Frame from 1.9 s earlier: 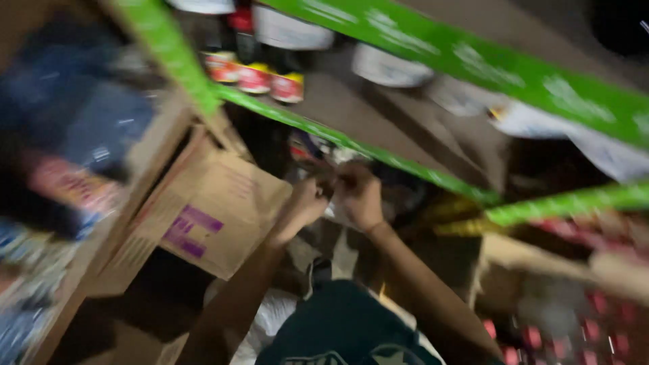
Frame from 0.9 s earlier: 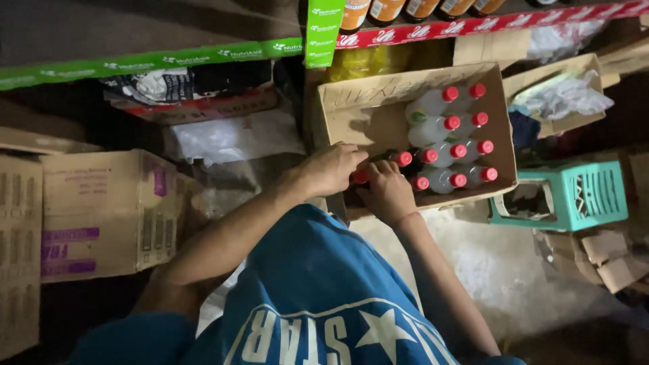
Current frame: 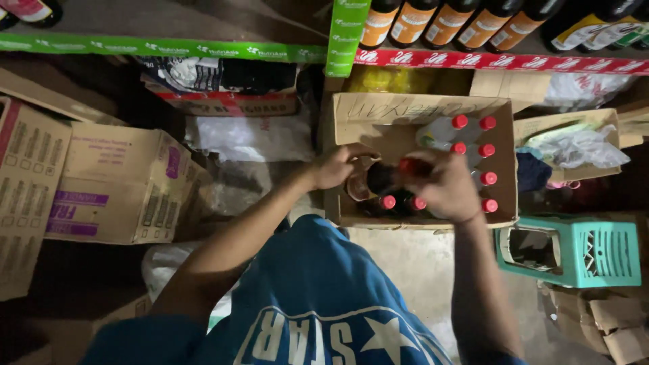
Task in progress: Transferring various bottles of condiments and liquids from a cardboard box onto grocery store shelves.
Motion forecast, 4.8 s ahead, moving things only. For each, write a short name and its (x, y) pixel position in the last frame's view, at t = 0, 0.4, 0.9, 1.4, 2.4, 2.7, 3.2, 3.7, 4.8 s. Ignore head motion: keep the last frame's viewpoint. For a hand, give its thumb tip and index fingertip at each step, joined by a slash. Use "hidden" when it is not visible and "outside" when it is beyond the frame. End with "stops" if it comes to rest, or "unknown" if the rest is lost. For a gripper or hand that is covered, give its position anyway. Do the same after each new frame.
dark sauce bottle with red cap: (385, 176) (403, 174) (389, 179) (391, 159) (286, 130) (238, 122) (126, 88) (34, 42) outside
left hand: (364, 167)/(377, 157) (378, 207)/(405, 176) (365, 209)/(392, 174) (365, 194)/(361, 140) (293, 172)/(290, 138) (247, 163)/(251, 142) (158, 123)/(139, 99) (78, 72)/(27, 42) (63, 42)/(2, 2)
right hand: (399, 181)/(403, 170) (453, 126)/(443, 126) (417, 166)/(407, 146) (382, 176)/(378, 162) (296, 171)/(295, 133) (262, 167)/(264, 124) (156, 123)/(155, 93) (84, 75)/(74, 41) (78, 46)/(74, 15)

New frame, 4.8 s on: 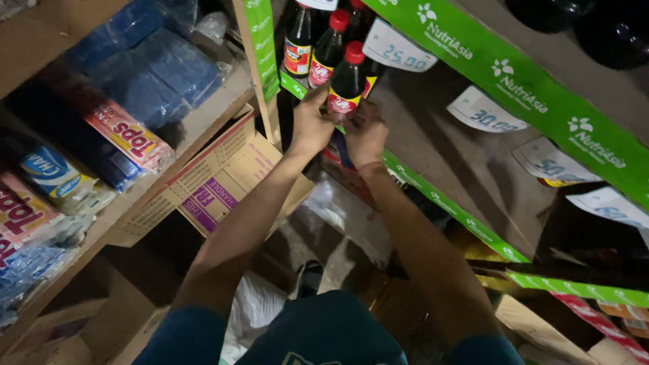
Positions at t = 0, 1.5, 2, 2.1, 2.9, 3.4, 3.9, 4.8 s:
dark sauce bottle with red cap: (347, 83) (376, 99) stops
left hand: (341, 115)/(332, 77) (354, 133)/(342, 114) (428, 260)/(429, 252) (452, 282)/(451, 274) outside outside outside outside
right hand: (343, 118)/(358, 98) (391, 211)/(395, 202) (497, 345)/(497, 328) (532, 364)/(534, 355) outside outside outside outside

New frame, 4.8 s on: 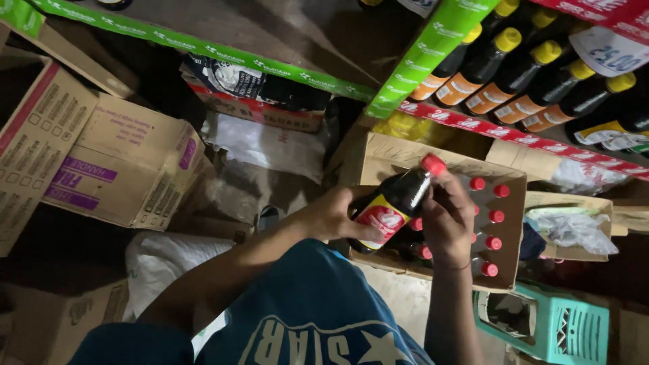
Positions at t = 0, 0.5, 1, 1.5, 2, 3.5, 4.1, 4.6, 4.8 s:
dark sauce bottle with red cap: (393, 207) (347, 150) (270, 119) (201, 47) (184, 9) outside stops
left hand: (379, 243)/(388, 211) (338, 188)/(349, 153) (274, 161)/(268, 135) (216, 94)/(196, 57) (208, 55)/(169, 1) (229, 88)/(206, 59) (337, 177)/(348, 150) (411, 221)/(418, 205) (414, 223)/(418, 208)
right hand: (430, 204)/(430, 175) (353, 188)/(357, 160) (282, 155)/(284, 136) (216, 89)/(219, 59) (200, 50)/(217, 10) (232, 49)/(233, 36) (351, 157)/(360, 143) (423, 218)/(442, 209) (434, 213)/(434, 208)

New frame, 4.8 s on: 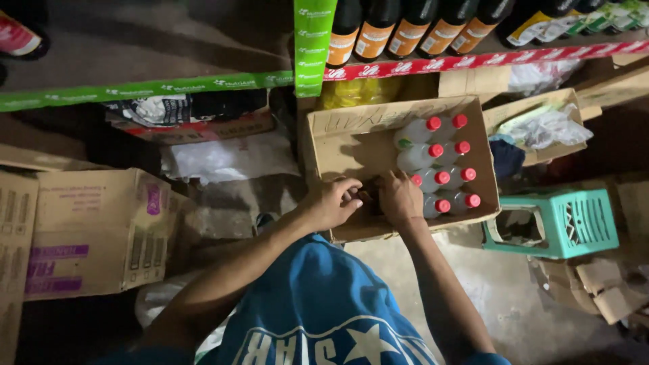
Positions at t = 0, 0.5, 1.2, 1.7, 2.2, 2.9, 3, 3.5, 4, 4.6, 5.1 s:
dark sauce bottle with red cap: (371, 193) (384, 187) (385, 212) (340, 178) (249, 166) (49, 118) (35, 103) (17, 59) (18, 48) (25, 49) (17, 60)
left hand: (360, 203)/(360, 186) (376, 214)/(373, 161) (380, 246)/(381, 209) (346, 212)/(345, 172) (271, 194)/(261, 164) (87, 139)/(37, 113) (74, 128)/(33, 106) (49, 91)/outside (46, 87)/(22, 78) (50, 92)/(24, 81) (86, 135)/(68, 121)
right hand: (381, 185)/(381, 179) (400, 182)/(404, 163) (424, 151)/(417, 154) (372, 191)/(358, 181) (271, 204)/(267, 178) (92, 150)/(86, 105) (78, 135)/(70, 94) (59, 95)/(53, 52) (40, 86)/(35, 32) (63, 86)/(74, 40) (124, 116)/(110, 97)

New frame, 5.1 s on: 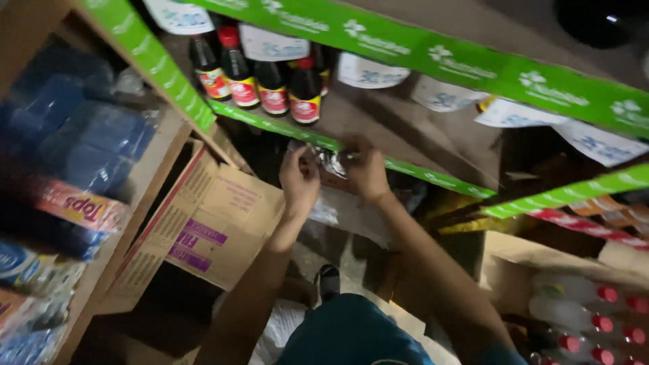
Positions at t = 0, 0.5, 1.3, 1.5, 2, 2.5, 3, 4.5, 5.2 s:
dark sauce bottle with red cap: (531, 350) (531, 350) (532, 343) (531, 343) (525, 340) (572, 343) outside (577, 320) (539, 318)
left hand: (311, 161)/(308, 147) (413, 238)/(422, 225) (542, 352)/(543, 340) (540, 360)/(539, 345) (530, 357)/(533, 335) outside/(597, 342) outside (605, 298)/(618, 305) (594, 294)/(593, 302)
right hand: (344, 157)/(344, 140) (424, 246)/(427, 236) (556, 357)/(569, 350) (550, 354)/(558, 346) (541, 357)/(551, 349) (622, 359)/(631, 353) outside outside/(578, 334) outside/(529, 342)

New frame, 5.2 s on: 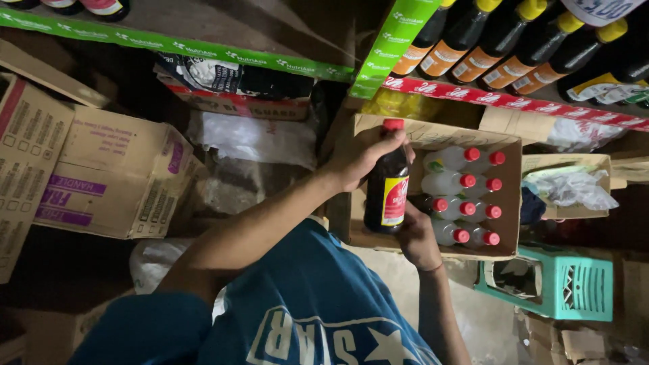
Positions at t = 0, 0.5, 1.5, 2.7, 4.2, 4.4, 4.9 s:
dark sauce bottle with red cap: (388, 182) (374, 163) (268, 148) outside outside stops
dark sauce bottle with red cap: (426, 204) (426, 204) (426, 204) (426, 204) (426, 204) (436, 190) (449, 187)
left hand: (401, 133)/(409, 145) (366, 125)/(385, 119) (297, 124)/(298, 109) (190, 71)/(154, 22) (398, 162)/(404, 157) (412, 171)/(418, 167) (422, 199)/(435, 163)
right hand: (394, 236)/(377, 204) (364, 203)/(401, 175) (292, 190)/(289, 170) (179, 27)/(191, 9) (436, 183)/(450, 167) (423, 193)/(446, 188) (464, 190)/(467, 176)

